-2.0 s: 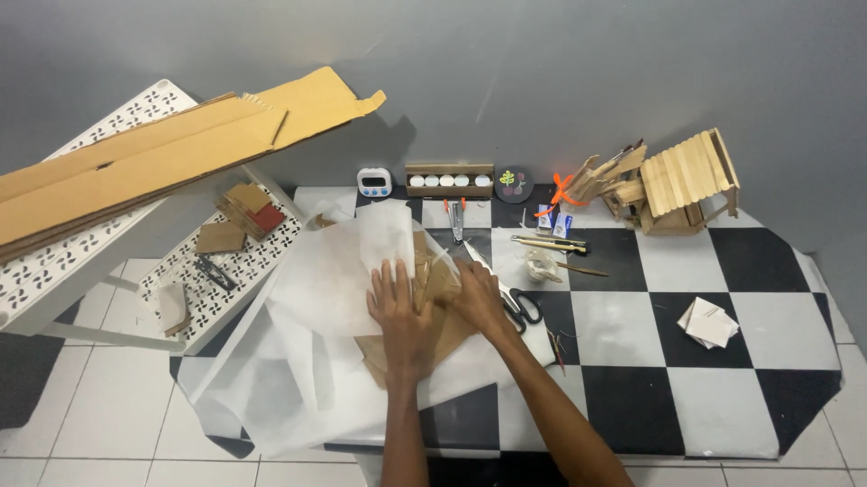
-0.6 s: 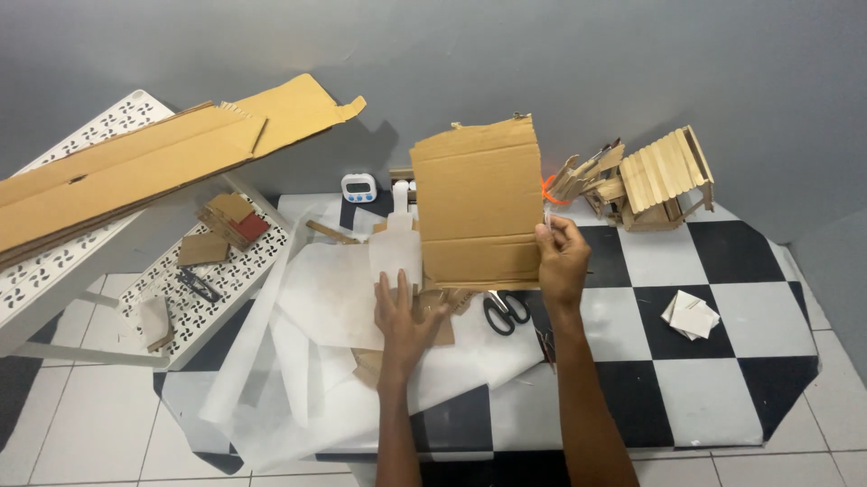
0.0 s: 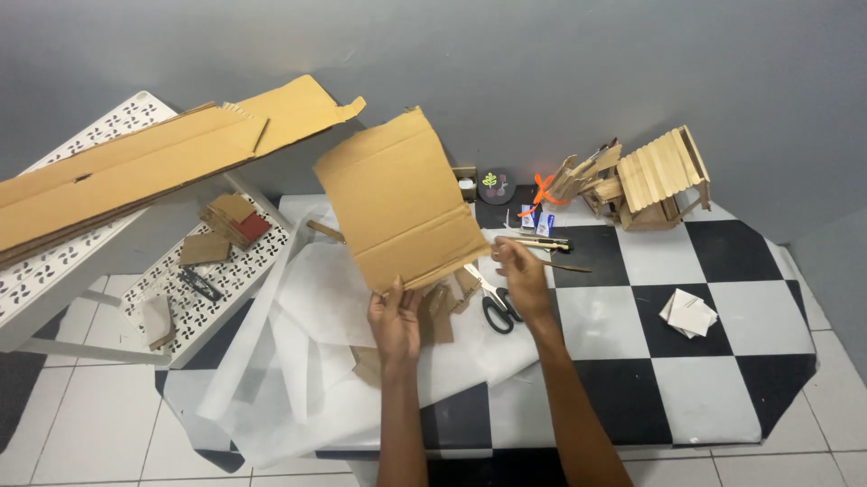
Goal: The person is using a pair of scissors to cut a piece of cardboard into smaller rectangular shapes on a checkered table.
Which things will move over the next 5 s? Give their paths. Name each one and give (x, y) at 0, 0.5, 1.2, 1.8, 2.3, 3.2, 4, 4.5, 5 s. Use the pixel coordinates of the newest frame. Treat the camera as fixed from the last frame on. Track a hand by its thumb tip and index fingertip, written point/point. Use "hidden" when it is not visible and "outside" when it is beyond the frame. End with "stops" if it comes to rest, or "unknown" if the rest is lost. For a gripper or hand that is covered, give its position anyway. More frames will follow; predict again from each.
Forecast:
large brown cardboard sheet: (400, 202) (392, 234) (402, 200) (409, 225) (404, 227) (411, 230) stops
black-handled scissors: (492, 298) (484, 291) (492, 293) (500, 309) (499, 315) (502, 300) (502, 292) (503, 276) (498, 273)
left hand: (399, 280)/(394, 272) (446, 276)/(434, 264) (468, 218)/(448, 218) (479, 251)/(454, 241) (480, 259)/(454, 246) (493, 269)/(469, 256) (503, 277)/(486, 267) (491, 275)/(485, 275) (490, 266)/(484, 271)
right hand: (503, 243)/(495, 238) (493, 281)/(486, 274) (492, 299)/(502, 281) (496, 328)/(487, 303) (490, 333)/(483, 303) (492, 312)/(486, 289) (492, 300)/(486, 280) (494, 282)/(492, 266) (486, 280)/(485, 270)

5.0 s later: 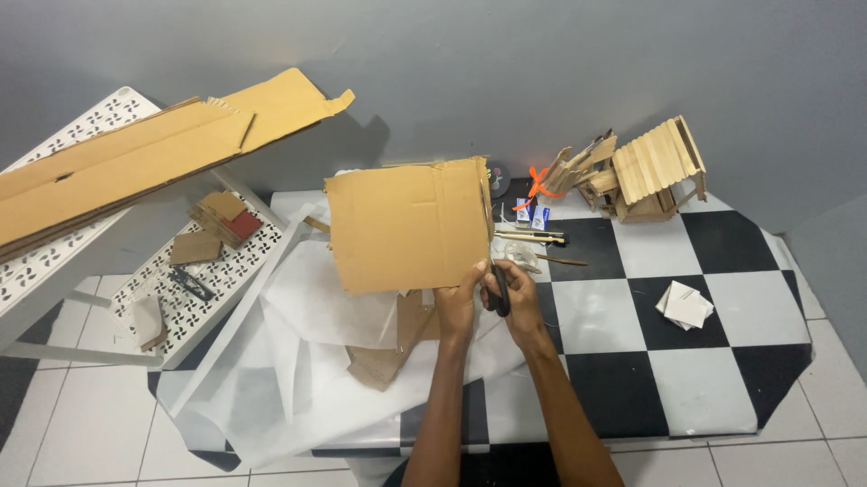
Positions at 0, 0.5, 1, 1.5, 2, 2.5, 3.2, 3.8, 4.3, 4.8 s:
large brown cardboard sheet: (409, 227) (412, 232) (415, 235) (413, 238) (386, 233) (400, 226) (456, 194) (434, 150) (414, 201) (415, 205)
black-handled scissors: (494, 268) (498, 261) (499, 248) (497, 241) (482, 269) (503, 271) (535, 244) (506, 266) (494, 301) (491, 301)
left hand: (486, 261)/(480, 266) (490, 275)/(474, 260) (490, 273)/(463, 253) (487, 277)/(465, 261) (470, 263)/(461, 259) (463, 269)/(444, 252) (433, 264)/(436, 261) (487, 212)/(471, 195) (469, 248)/(447, 234) (472, 249)/(448, 234)
right hand: (482, 274)/(481, 264) (485, 267)/(487, 252) (487, 253)/(487, 240) (476, 240)/(475, 227) (479, 280)/(468, 261) (501, 290)/(490, 266) (508, 257)/(531, 237) (502, 287)/(492, 261) (485, 313)/(477, 290) (479, 313)/(476, 294)

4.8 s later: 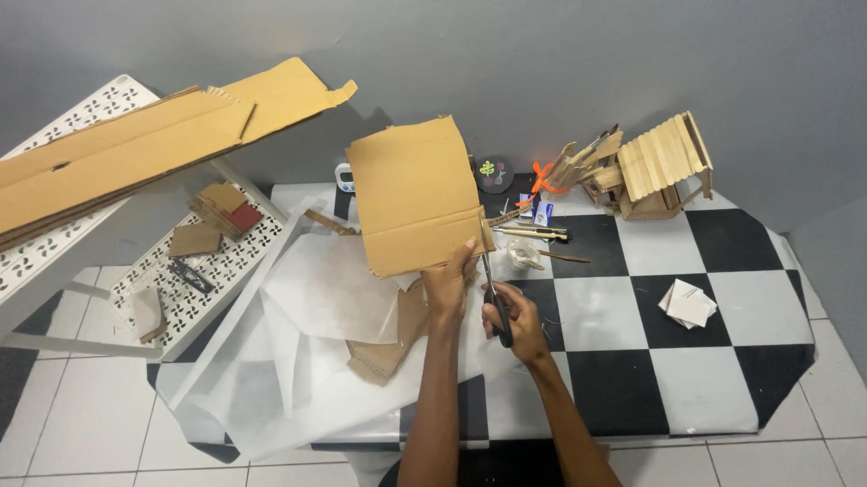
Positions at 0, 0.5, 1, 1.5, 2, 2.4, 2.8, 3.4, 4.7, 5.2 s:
large brown cardboard sheet: (419, 198) (416, 206) (442, 213) (452, 224) (454, 229) (457, 234) (455, 237) (459, 238) (453, 247) (481, 224)
black-handled scissors: (494, 296) (487, 295) (506, 294) (514, 293) (514, 284) (517, 278) (516, 275) (521, 263) (525, 225) (558, 234)
left hand: (476, 243)/(451, 228) (472, 252)/(454, 241) (496, 266)/(477, 253) (505, 283)/(488, 268) (502, 286)/(495, 276) (504, 290)/(485, 270) (503, 290)/(481, 272) (510, 292)/(487, 270) (492, 309)/(476, 294) (444, 269)/(437, 262)
right hand: (482, 307)/(480, 288) (473, 302)/(472, 289) (491, 299)/(490, 290) (498, 295)/(494, 285) (495, 283)/(493, 275) (500, 273)/(498, 270) (497, 276)/(502, 292) (501, 257)/(503, 257) (497, 235)/(508, 226) (525, 239)/(544, 224)

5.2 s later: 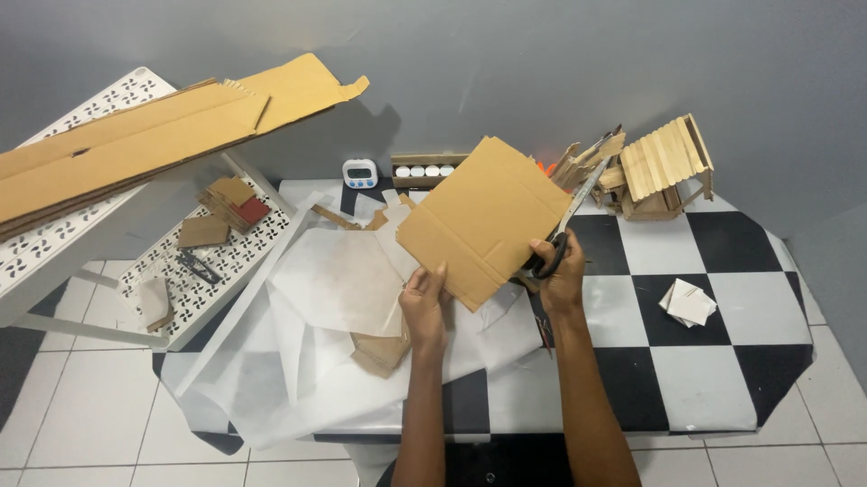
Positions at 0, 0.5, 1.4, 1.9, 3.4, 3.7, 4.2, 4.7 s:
large brown cardboard sheet: (484, 222) (467, 214) (407, 214) (411, 194) (420, 221) (413, 226) (423, 235) (433, 232)
black-handled scissors: (559, 233) (538, 245) (502, 267) (498, 283) (503, 284) (499, 285) (508, 279) (514, 266)
left hand: (447, 266)/(440, 260) (496, 283)/(481, 260) (472, 254)/(467, 247) (481, 244)/(471, 233) (499, 264)/(481, 254) (485, 260)/(473, 253) (494, 275)/(481, 264) (507, 275)/(496, 275)
right hand: (527, 236)/(545, 223) (507, 243)/(530, 236) (481, 284)/(490, 264) (488, 300)/(481, 274) (482, 284)/(480, 275) (477, 287)/(478, 279) (486, 277)/(486, 282) (491, 263)/(494, 268)

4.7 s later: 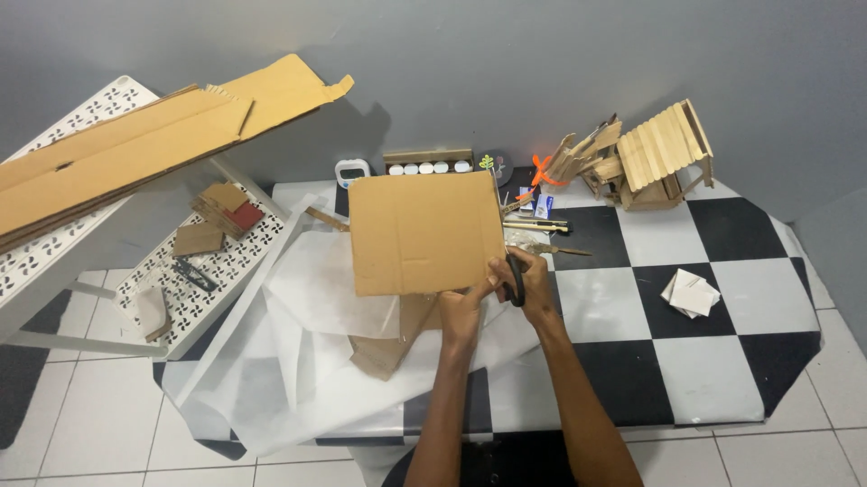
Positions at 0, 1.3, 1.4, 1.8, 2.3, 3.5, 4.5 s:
large brown cardboard sheet: (427, 233) (423, 245) (422, 243) (413, 241) (462, 232) (448, 201) (441, 206)
black-handled scissors: (511, 264) (510, 245) (504, 251) (501, 267) (554, 234) (492, 289) (483, 279)
left hand: (504, 273)/(493, 273) (498, 283)/(483, 279) (500, 281)/(484, 274) (489, 276)/(476, 270) (491, 284)/(484, 275) (466, 239)/(449, 240) (469, 239)/(448, 243)
right hand: (488, 261)/(491, 266) (492, 246)/(491, 242) (488, 258)/(487, 249) (492, 270)/(486, 266) (520, 240)/(539, 219) (476, 308)/(477, 285) (467, 288)/(470, 280)

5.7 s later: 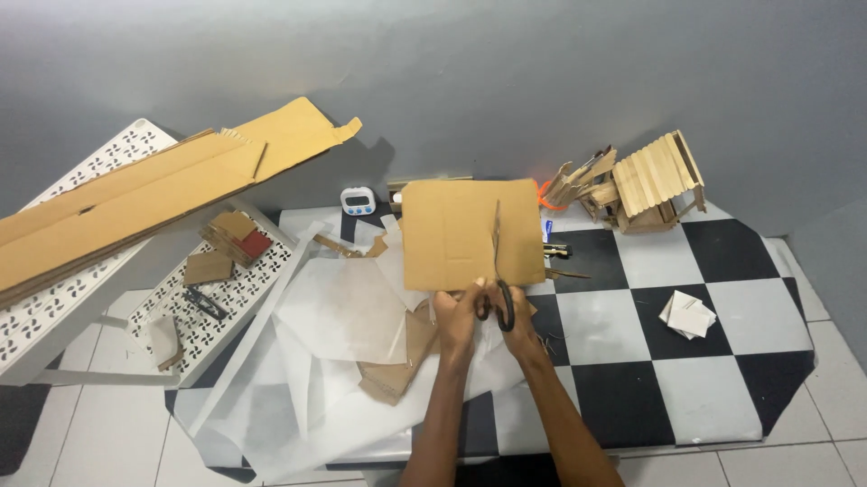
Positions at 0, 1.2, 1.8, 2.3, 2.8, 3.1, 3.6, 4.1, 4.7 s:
large brown cardboard sheet: (471, 234) (489, 244) (490, 240) (485, 245) (414, 278) stops
black-handled scissors: (497, 280) (512, 275) (515, 275) (519, 283) (521, 296) (546, 272) (536, 278) (510, 321) (511, 312)
folded cardboard rectangle: hidden hidden hidden hidden (502, 249) (452, 193) (476, 221) (458, 210) (462, 223)
left hand: (483, 280)/(473, 289) (506, 281)/(485, 276) (498, 291)/(486, 283) (428, 271)/(396, 278) (483, 223)/(479, 209) (405, 193)/(395, 190) (486, 256)/(475, 251) (471, 247)/(452, 247) (493, 258)/(469, 251)
right hand: (487, 278)/(483, 301) (496, 275)/(495, 295) (494, 274)/(496, 299) (500, 284)/(509, 303) (501, 312)/(513, 299) (532, 293)/(522, 271) (522, 273)/(515, 265) (498, 345)/(491, 329) (496, 330)/(494, 318)

